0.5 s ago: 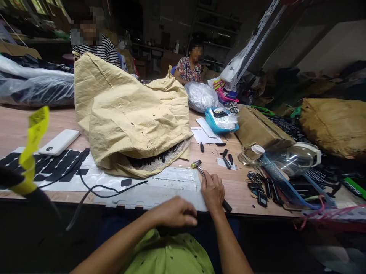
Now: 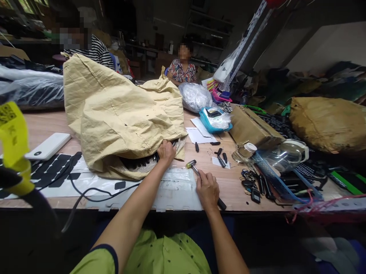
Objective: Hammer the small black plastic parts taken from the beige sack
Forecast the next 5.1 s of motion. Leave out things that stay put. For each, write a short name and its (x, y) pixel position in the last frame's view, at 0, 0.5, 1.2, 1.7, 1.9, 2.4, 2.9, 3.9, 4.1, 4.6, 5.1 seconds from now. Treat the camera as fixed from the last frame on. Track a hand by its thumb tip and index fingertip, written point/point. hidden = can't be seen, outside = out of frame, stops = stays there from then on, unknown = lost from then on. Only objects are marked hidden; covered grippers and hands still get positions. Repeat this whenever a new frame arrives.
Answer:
small hammer with black handle: (202, 178) (201, 178) (184, 195) (194, 188) (201, 180) (204, 180) (204, 180) (203, 180) (203, 180) (201, 183) (186, 196)
small black plastic part: hidden (171, 183) (169, 182) (172, 182) (171, 183) (180, 236) hidden hidden hidden hidden hidden
small black plastic part: hidden hidden hidden hidden hidden hidden hidden (160, 168) (172, 184) stops
left hand: (173, 147)/(171, 147) (171, 186)/(171, 183) (171, 184)/(173, 183) (171, 185)/(173, 183) (170, 185)/(172, 182) (179, 242)/(182, 237) (172, 235)/(175, 231) (159, 170)/(157, 171) (166, 187)/(167, 184) (171, 185)/(173, 182) (171, 184)/(174, 183)
right hand: (200, 177)/(197, 170) (200, 176)/(197, 170) (186, 197)/(179, 186) (195, 190)/(189, 181) (201, 179)/(198, 173) (203, 179)/(199, 173) (204, 179)/(200, 173) (202, 179)/(199, 173) (202, 180)/(199, 173) (201, 184)/(195, 177) (188, 196)/(180, 186)

